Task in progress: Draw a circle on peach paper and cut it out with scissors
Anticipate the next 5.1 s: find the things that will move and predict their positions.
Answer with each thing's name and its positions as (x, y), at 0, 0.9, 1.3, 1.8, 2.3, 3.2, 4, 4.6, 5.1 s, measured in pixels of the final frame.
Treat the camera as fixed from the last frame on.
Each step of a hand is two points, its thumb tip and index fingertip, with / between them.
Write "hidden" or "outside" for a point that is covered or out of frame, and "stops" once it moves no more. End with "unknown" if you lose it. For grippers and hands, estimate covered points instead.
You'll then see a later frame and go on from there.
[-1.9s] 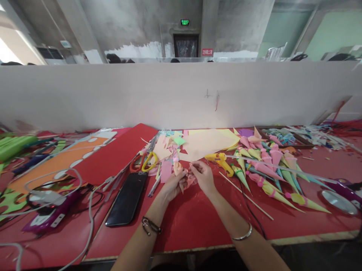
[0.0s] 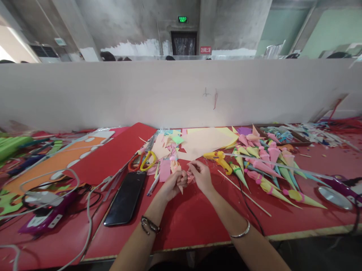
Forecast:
peach paper cone with pink top: (176, 170) (175, 169) (175, 170) (182, 175) (184, 171) (178, 169) (181, 170) stops
left hand: (186, 173)/(183, 178) (186, 169)/(185, 171) (186, 168)/(185, 170) (193, 184)/(191, 185) (194, 178)/(188, 182) (191, 173)/(188, 179) (193, 175)/(191, 179) stops
right hand: (189, 165)/(188, 166) (184, 170)/(180, 166) (186, 168)/(182, 166) (183, 172)/(180, 173) (193, 162)/(189, 159) (193, 163)/(190, 161) (188, 166)/(186, 166) stops

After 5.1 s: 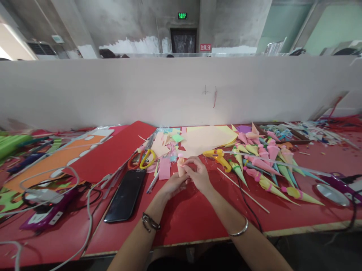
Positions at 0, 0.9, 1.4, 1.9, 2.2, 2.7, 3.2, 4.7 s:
peach paper cone with pink top: (182, 168) (181, 168) (172, 163) (173, 163) (177, 161) (181, 162) (181, 162) (174, 162)
left hand: (191, 173)/(189, 179) (192, 173)/(189, 179) (180, 163)/(185, 167) (179, 163)/(185, 166) (179, 161)/(187, 166) (182, 163)/(185, 173) (183, 164)/(181, 177) (181, 162)/(175, 172)
right hand: (185, 166)/(183, 166) (185, 166)/(184, 166) (188, 164)/(184, 162) (189, 163)/(188, 164) (191, 162)/(187, 163) (191, 161)/(187, 158) (188, 163)/(186, 163) (192, 165)/(189, 167)

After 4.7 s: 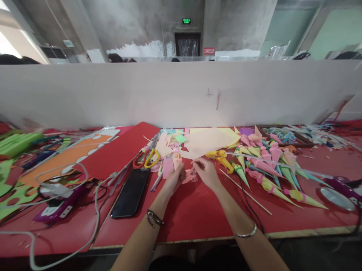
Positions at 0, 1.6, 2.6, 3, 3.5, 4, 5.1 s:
peach paper cone with pink top: (177, 161) (184, 158) (189, 161) (186, 160) (188, 161) (189, 161) (186, 159)
left hand: (184, 161)/(178, 171) (191, 165)/(187, 170) (194, 166)/(192, 169) (192, 163)/(194, 169) (197, 166)/(198, 170) (201, 169)/(199, 171) (196, 165)/(196, 169)
right hand: (194, 165)/(191, 166) (196, 177)/(192, 176) (202, 165)/(198, 165) (204, 164)/(202, 160) (202, 165)/(201, 164) (200, 167)/(198, 164) (202, 165)/(201, 166)

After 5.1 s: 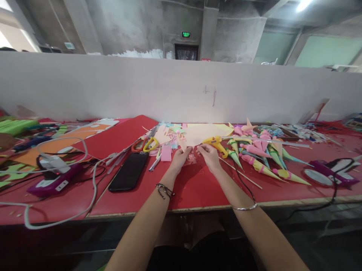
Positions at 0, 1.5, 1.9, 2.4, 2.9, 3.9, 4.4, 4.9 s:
peach paper cone with pink top: (183, 142) (193, 149) (195, 149) (196, 148) (191, 146) (183, 144) stops
left hand: (193, 147)/(192, 152) (196, 163)/(197, 165) (197, 164)/(195, 167) (199, 162)/(200, 164) (197, 156)/(201, 159) (191, 148)/(198, 149) (189, 147)/(197, 146) (189, 148)/(195, 147)
right hand: (198, 147)/(197, 149) (198, 148)/(198, 145) (198, 147)/(195, 142) (198, 147)/(196, 141) (202, 143)/(196, 141) (198, 147)/(195, 145) (200, 144)/(199, 148) (198, 147)/(196, 145)

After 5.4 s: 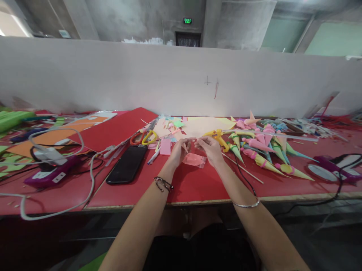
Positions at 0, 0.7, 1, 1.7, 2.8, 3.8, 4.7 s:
peach paper cone with pink top: (180, 136) (180, 137) (180, 137) (179, 136) (181, 137) (181, 139) (188, 140)
left hand: (188, 140)/(195, 140) (188, 142)/(195, 140) (188, 142)/(196, 140) (188, 141)/(195, 139) (191, 144)/(192, 145) (194, 142)/(193, 141) (199, 148)/(198, 148)
right hand: (198, 140)/(199, 141) (199, 139)/(199, 141) (198, 139)/(197, 138) (200, 137)/(197, 137) (206, 134)/(196, 133) (205, 134)/(193, 132) (214, 131)/(202, 127)

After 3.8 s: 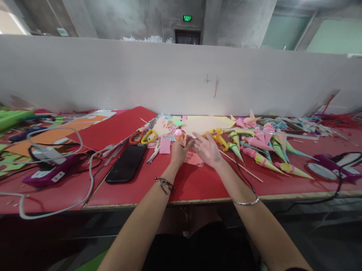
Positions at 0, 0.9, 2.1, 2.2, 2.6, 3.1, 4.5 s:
peach paper cone with pink top: (180, 138) (188, 139) (182, 137) (181, 137) (176, 136) stops
left hand: (193, 141)/(193, 140) (198, 147)/(198, 147) (197, 144)/(192, 148) (196, 143)/(192, 147) (192, 139)/(189, 145) (193, 140)/(189, 149) (191, 138)/(192, 144)
right hand: (205, 133)/(192, 131) (213, 130)/(202, 126) (211, 131)/(193, 130) (211, 130)/(193, 130) (194, 143)/(194, 139) (194, 144)/(191, 143) (201, 135)/(201, 140)

